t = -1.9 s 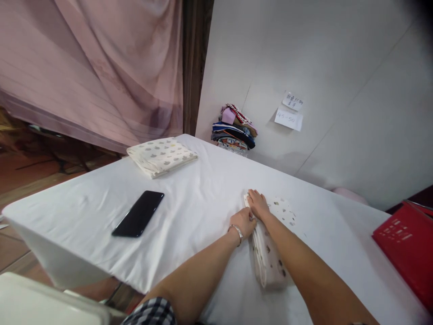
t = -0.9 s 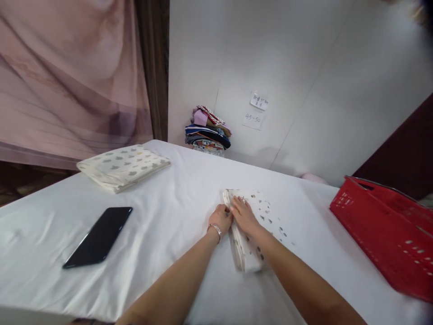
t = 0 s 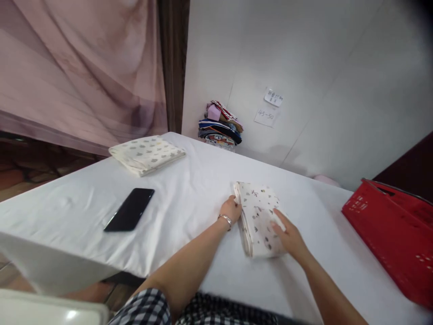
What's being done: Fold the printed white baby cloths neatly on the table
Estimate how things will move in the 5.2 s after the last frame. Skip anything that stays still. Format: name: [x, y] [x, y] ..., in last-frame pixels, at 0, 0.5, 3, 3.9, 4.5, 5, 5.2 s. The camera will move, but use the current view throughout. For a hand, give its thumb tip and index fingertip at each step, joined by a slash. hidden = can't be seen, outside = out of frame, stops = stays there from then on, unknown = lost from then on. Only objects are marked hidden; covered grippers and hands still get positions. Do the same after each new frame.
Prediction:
white baby cloth with small colorful prints: [261, 217] [265, 217] [270, 228] [275, 229] [274, 232] [271, 232] [270, 230]
left hand: [239, 205]/[236, 197] [247, 210]/[237, 199] [247, 217]/[241, 201] [252, 208]/[250, 208] [246, 197]/[251, 206] [249, 200]/[240, 198] [248, 209]/[237, 196]
right hand: [273, 223]/[273, 211] [281, 216]/[284, 216] [291, 225]/[280, 228] [295, 227]/[283, 228] [291, 235]/[282, 239] [289, 237]/[280, 240] [288, 236]/[281, 232]

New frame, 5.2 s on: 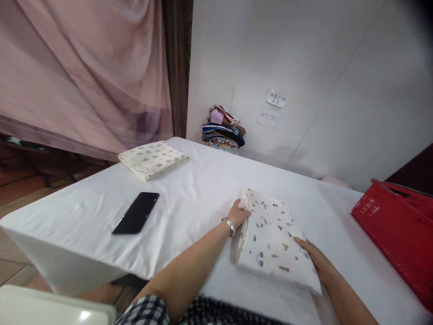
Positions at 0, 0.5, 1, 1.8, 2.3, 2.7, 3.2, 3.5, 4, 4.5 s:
white baby cloth with small colorful prints: [273, 235] [255, 197] [245, 206] [243, 208] [243, 224] [241, 227] stops
left hand: [250, 213]/[239, 200] [245, 170]/[239, 160] [232, 203]/[233, 195] [216, 229]/[229, 223] [216, 213]/[218, 204] [225, 194]/[227, 191] [229, 195]/[231, 195] [228, 195]/[230, 196] [229, 196]/[231, 196] [233, 192]/[231, 195]
right hand: [292, 241]/[285, 237] [271, 213]/[269, 206] [278, 216]/[274, 214] [273, 226]/[273, 216] [280, 226]/[279, 218] [265, 202]/[262, 199] [261, 203]/[259, 205] [262, 204]/[259, 204] [261, 205]/[258, 204] [260, 201]/[258, 202]

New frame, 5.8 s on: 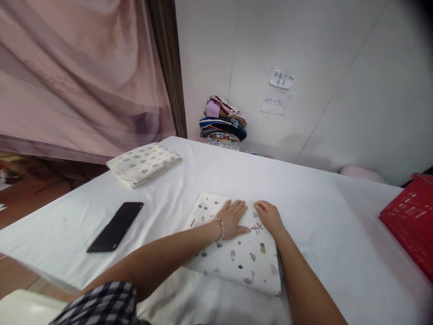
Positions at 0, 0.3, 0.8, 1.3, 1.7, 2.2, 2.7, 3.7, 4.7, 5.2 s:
left hand: [252, 232]/[250, 209] [250, 226]/[247, 204] [236, 213]/[235, 199] [224, 206]/[220, 193] [224, 206]/[221, 192] [188, 228]/[186, 218] [196, 228]/[189, 221] [224, 214]/[221, 198] [225, 200]/[221, 200] [225, 201]/[224, 200]
right hand: [257, 205]/[253, 205] [255, 206]/[248, 196] [241, 215]/[243, 202] [249, 214]/[256, 202] [251, 214]/[256, 202] [276, 249]/[282, 233] [276, 254]/[283, 237] [254, 220]/[260, 206] [252, 211]/[251, 202] [253, 213]/[254, 209]

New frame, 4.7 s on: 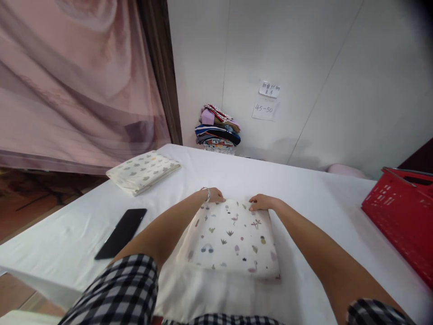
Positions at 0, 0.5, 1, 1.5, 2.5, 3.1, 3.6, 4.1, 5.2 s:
white baby cloth with small colorful prints: [233, 237] [233, 238] [233, 237] [245, 169] [235, 213] stops
left hand: [225, 202]/[221, 202] [225, 202]/[223, 202] [223, 203]/[226, 203] [224, 161]/[227, 153] [221, 240]/[224, 233] [234, 236]/[234, 235] [237, 233]/[235, 234] [237, 233]/[235, 236] [218, 235]/[217, 237]
right hand: [251, 210]/[249, 202] [252, 211]/[252, 208] [254, 211]/[247, 199] [270, 169]/[264, 160] [267, 244]/[255, 234] [259, 239]/[255, 236] [257, 235]/[253, 234] [260, 237]/[257, 240] [261, 242]/[256, 239]

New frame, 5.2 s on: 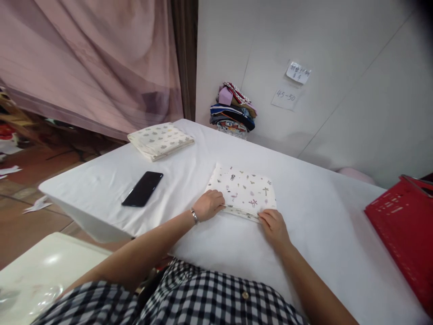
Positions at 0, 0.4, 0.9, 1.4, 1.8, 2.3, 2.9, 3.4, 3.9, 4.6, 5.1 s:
white baby cloth with small colorful prints: [242, 191] [243, 193] [241, 194] [241, 194] [241, 194] [244, 197] [248, 201] [240, 198] [233, 201] stops
left hand: [225, 206]/[223, 207] [237, 197]/[235, 193] [235, 201]/[234, 190] [229, 201]/[227, 188] [214, 202]/[212, 191] [216, 185]/[210, 184] [222, 191]/[217, 192] [217, 178]/[215, 175] [205, 181]/[199, 180] [204, 164]/[199, 167] [205, 193]/[194, 191]
right hand: [262, 218]/[257, 215] [262, 220]/[256, 217] [249, 192]/[247, 184] [250, 195]/[252, 187] [260, 193]/[262, 186] [266, 196]/[276, 192] [273, 199]/[278, 195] [266, 208]/[275, 200] [272, 196]/[272, 189] [253, 202]/[253, 200] [249, 191]/[251, 192]

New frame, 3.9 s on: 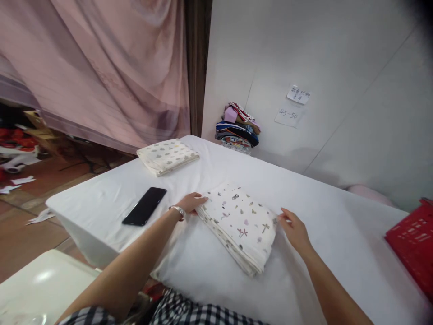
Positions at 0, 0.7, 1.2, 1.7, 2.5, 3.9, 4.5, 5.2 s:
left hand: [209, 199]/[203, 197] [209, 180]/[203, 182] [209, 212]/[197, 209] [219, 211]/[215, 220] [215, 221]/[208, 227] [216, 209]/[215, 214] [216, 211]/[215, 212] [219, 214]/[216, 212]
right hand: [280, 217]/[279, 209] [259, 223]/[259, 221] [255, 210]/[256, 211] [255, 212]/[257, 218] [255, 213]/[260, 217] [222, 212]/[222, 216] [220, 209]/[218, 213] [221, 197]/[220, 201]

